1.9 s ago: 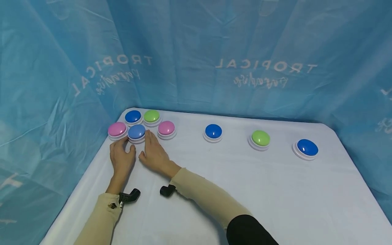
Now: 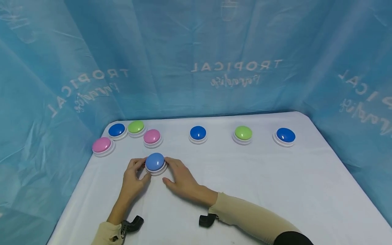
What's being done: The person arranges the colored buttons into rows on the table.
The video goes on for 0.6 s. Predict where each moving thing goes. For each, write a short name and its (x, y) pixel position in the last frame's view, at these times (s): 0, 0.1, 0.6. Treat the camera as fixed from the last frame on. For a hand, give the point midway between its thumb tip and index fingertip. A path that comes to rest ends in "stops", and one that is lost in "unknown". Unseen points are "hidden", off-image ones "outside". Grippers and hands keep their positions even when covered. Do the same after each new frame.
light blue button: (156, 163) (160, 164) (191, 167)
left hand: (149, 166) (155, 166) (184, 171)
right hand: (165, 168) (170, 169) (198, 170)

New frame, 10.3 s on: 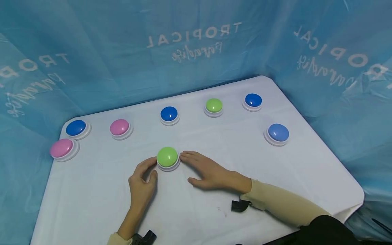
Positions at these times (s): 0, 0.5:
green button: (168, 159) (197, 154)
left hand: (156, 166) (186, 158)
right hand: (185, 169) (213, 163)

